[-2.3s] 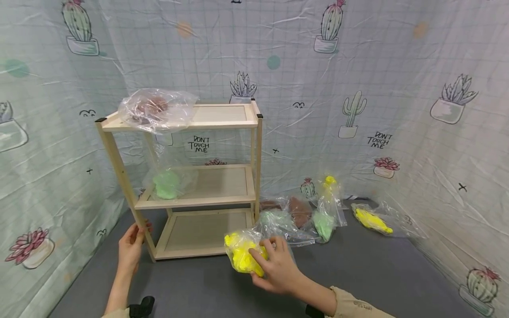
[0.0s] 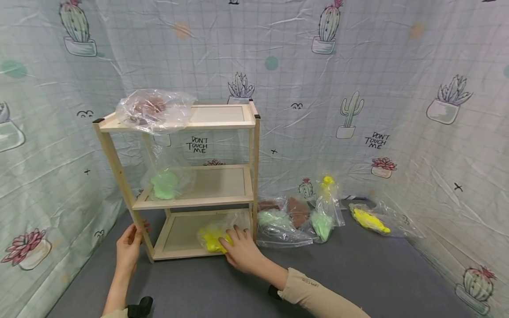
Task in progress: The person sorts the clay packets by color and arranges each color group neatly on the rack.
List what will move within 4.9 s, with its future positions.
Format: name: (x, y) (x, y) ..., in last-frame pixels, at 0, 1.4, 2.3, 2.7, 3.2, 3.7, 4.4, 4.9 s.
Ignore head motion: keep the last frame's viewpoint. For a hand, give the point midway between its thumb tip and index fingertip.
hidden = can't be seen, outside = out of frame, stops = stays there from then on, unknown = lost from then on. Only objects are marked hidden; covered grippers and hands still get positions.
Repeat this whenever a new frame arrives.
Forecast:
yellow clay packet: (215, 238) (190, 235) (182, 235) stops
right hand: (220, 247) (185, 255) (184, 254) (207, 253) (248, 239) (280, 222) (278, 227) (275, 233)

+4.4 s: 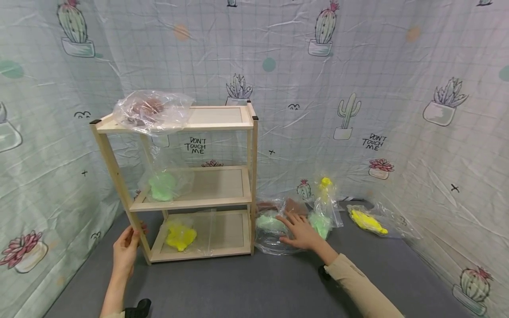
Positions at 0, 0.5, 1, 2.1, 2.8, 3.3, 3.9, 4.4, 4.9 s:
green clay packet: (271, 223) (271, 226) (272, 228) (283, 224) (291, 210) (288, 191) (263, 182) (218, 196) (215, 196)
right hand: (276, 228) (273, 234) (273, 236) (284, 227) (291, 216) (290, 205) (256, 203) (219, 215) (215, 214)

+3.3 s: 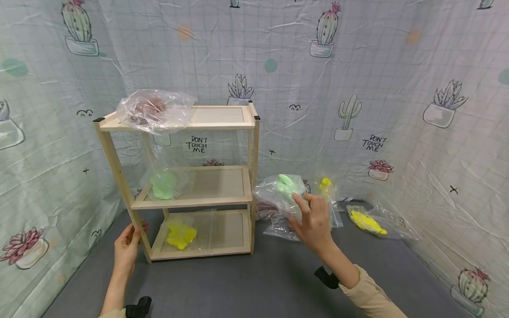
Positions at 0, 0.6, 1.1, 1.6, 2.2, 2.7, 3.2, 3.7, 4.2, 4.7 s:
green clay packet: (288, 190) (263, 181) (219, 194) (216, 195) (221, 186) (217, 184) (211, 183) (207, 180) (205, 176) (204, 175)
right hand: (289, 204) (256, 202) (220, 214) (215, 212) (216, 202) (211, 204) (204, 204) (199, 201) (195, 198) (197, 196)

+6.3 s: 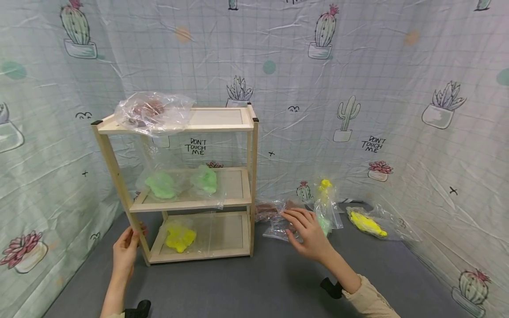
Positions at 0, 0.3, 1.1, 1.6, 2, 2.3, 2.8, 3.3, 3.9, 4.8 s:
yellow clay packet: (367, 223) (367, 223) (367, 223) (365, 223) (364, 224) (365, 225) (366, 233) (366, 234) (363, 232) (308, 251)
right hand: (281, 223) (318, 222) (372, 221) (368, 221) (366, 224) (367, 229) (369, 238) (369, 241) (366, 241) (315, 257)

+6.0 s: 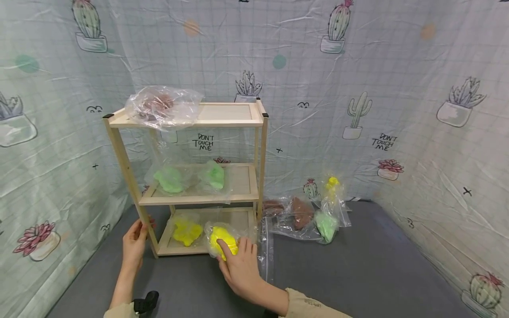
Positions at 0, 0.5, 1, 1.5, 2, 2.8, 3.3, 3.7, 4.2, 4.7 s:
yellow clay packet: (224, 242) (218, 224) (216, 224) (214, 226) stops
right hand: (215, 247) (206, 227) (206, 225) (205, 230) (211, 235) (286, 228) (336, 195) (344, 187) (338, 183) (339, 188)

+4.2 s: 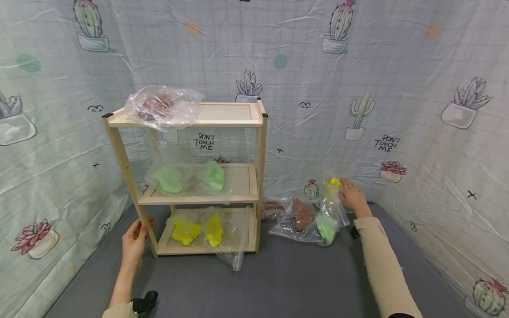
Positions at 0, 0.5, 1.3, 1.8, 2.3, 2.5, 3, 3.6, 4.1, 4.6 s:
small yellow clay packet: (335, 185) (339, 189) (346, 200) (351, 207) (374, 203) (381, 201) (397, 191) (351, 205) (308, 228) (268, 238)
right hand: (340, 185) (340, 190) (346, 202) (354, 210) (378, 205) (387, 205) (403, 195) (365, 215) (319, 235) (274, 242)

